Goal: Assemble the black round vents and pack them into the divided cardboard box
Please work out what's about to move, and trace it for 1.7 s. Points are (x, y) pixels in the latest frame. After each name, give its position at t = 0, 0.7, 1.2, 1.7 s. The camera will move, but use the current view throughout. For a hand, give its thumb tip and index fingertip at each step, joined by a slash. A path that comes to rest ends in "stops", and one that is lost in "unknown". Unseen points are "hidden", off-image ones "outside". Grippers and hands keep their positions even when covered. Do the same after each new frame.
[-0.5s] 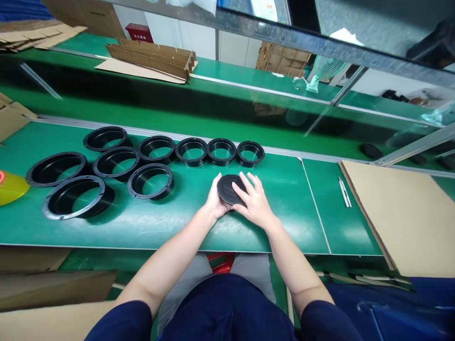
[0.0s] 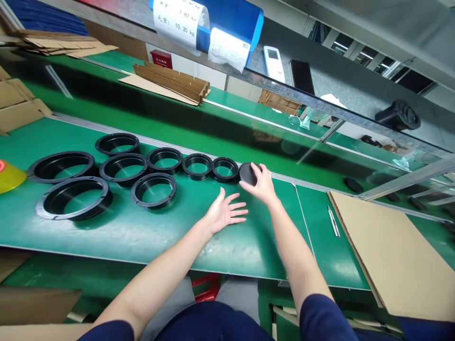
black round louvered vent cover: (249, 174) (251, 194) (253, 205) outside
black flanged vent ring: (248, 179) (251, 201) (254, 216) outside
left hand: (223, 188)/(240, 195) (221, 191)/(226, 196) (247, 206)/(238, 194) outside
right hand: (239, 188)/(249, 167) (253, 185)/(259, 168) (262, 201)/(263, 190) (119, 307)/(111, 272)

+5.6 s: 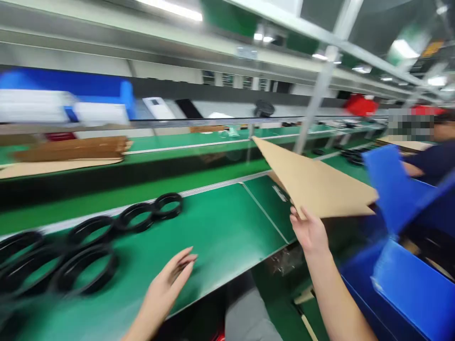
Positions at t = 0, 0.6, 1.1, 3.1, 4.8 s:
right hand: (300, 206)/(300, 202) outside unknown

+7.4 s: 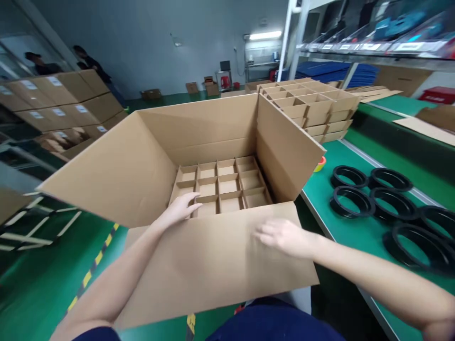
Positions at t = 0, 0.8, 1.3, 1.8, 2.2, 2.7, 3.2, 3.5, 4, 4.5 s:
black flanged vent ring: (419, 249) (419, 249) (419, 249) (419, 249) (419, 249) outside outside stops
black flanged vent ring: (441, 222) (441, 222) (441, 222) (441, 222) outside outside stops
left hand: (201, 203)/(201, 196) (379, 283)/(397, 304) outside outside outside outside outside/(438, 205) (427, 237)/(402, 214) outside unknown
right hand: (264, 236)/(255, 235) outside outside outside outside outside outside outside outside outside

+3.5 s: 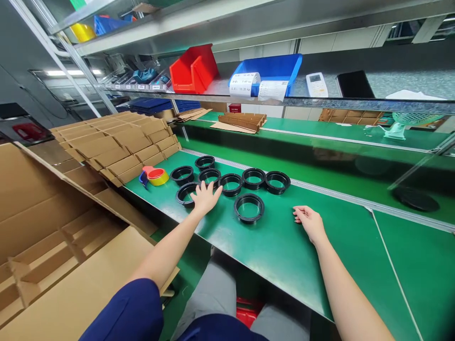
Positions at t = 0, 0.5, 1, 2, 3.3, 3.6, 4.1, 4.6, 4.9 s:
left hand: (220, 189)/(212, 183) (275, 197)/(275, 190) (310, 264)/(319, 270) (309, 256)/(313, 263) stops

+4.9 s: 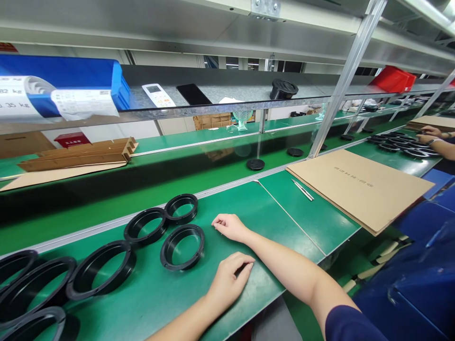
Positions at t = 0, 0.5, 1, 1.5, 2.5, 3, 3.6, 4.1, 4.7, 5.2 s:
black round louvered vent cover: (255, 165) (255, 165) (255, 165) (255, 165) (255, 165) (255, 165) (255, 165) (255, 165) (217, 181) (171, 330)
left hand: (250, 265)/(257, 266) (251, 265)/(257, 264) (250, 265)/(256, 266) (250, 265)/(257, 265) (250, 266)/(257, 266) (250, 266)/(257, 266) (251, 266)/(257, 266) (247, 262)/(253, 265) (244, 249)/(246, 243) (209, 247)/(222, 227)
right hand: (215, 227)/(211, 228) (214, 227)/(211, 228) (214, 227)/(211, 228) (215, 227)/(212, 229) (215, 227)/(212, 229) (215, 227)/(212, 229) (215, 226)/(213, 229) (251, 164)/(251, 167) (244, 189)/(252, 194) (243, 278)/(248, 275)

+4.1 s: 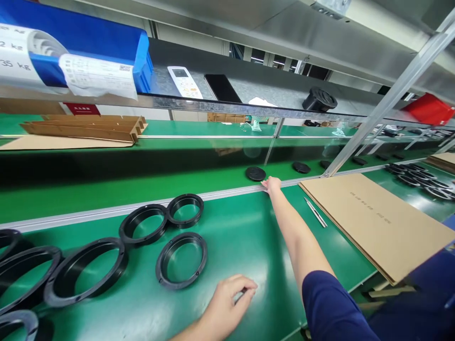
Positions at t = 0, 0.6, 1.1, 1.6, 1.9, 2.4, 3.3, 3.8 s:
black round louvered vent cover: (255, 174) (251, 201) (242, 298) (225, 299) (219, 292) (224, 298) (225, 293) (221, 291)
left hand: (253, 293)/(258, 298) (253, 280)/(253, 268) (218, 277)/(232, 248) (203, 278)/(222, 244) (201, 267)/(222, 249) (191, 288)/(224, 249) (184, 259)/(223, 241) (178, 257)/(221, 237)
right hand: (265, 173)/(264, 175) (259, 205)/(266, 211) (253, 325)/(255, 314) (258, 292)/(252, 262) (209, 308)/(206, 264) (225, 285)/(226, 245) (247, 290)/(230, 270) (256, 285)/(235, 260)

